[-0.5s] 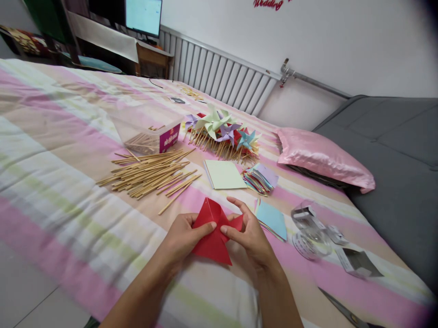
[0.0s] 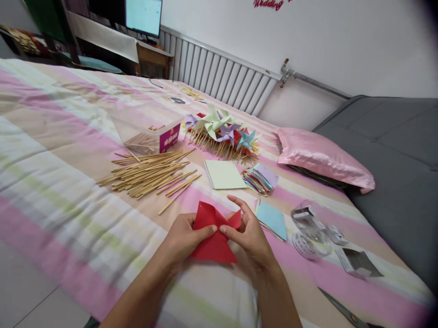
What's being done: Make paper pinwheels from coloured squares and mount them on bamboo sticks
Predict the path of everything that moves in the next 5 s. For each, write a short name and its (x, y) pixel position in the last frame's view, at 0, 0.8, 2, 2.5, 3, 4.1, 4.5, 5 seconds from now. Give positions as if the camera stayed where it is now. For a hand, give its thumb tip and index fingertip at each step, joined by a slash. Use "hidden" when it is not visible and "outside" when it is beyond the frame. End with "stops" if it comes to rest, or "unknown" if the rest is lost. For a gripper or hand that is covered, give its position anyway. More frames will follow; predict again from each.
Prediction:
red paper pinwheel: (216, 231) (199, 211) (205, 209) (208, 211) (210, 211) (205, 210) (207, 212) (209, 212)
left hand: (222, 226)/(219, 227) (200, 204)/(197, 203) (209, 208)/(205, 209) (212, 210)/(209, 212) (214, 212)/(213, 212) (207, 209)/(206, 210) (210, 210)/(209, 209) (211, 211)/(211, 211)
right hand: (221, 226)/(228, 197) (219, 234)/(212, 225) (211, 219)/(212, 223) (215, 214)/(216, 225) (215, 214)/(216, 224) (213, 218)/(216, 222) (221, 213)/(234, 200) (212, 219)/(213, 212)

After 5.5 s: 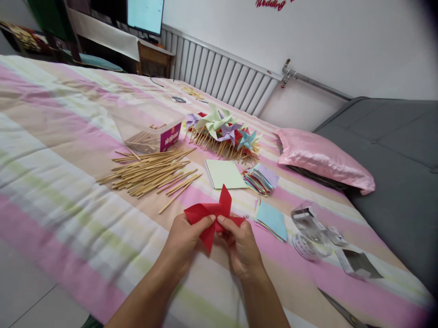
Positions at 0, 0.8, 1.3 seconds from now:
red paper pinwheel: (215, 216) (218, 228) (218, 230)
left hand: (218, 214)/(219, 213) (220, 223)/(215, 229) (219, 229)/(215, 232)
right hand: (219, 216)/(218, 219) (219, 226)/(222, 230) (217, 227)/(221, 231)

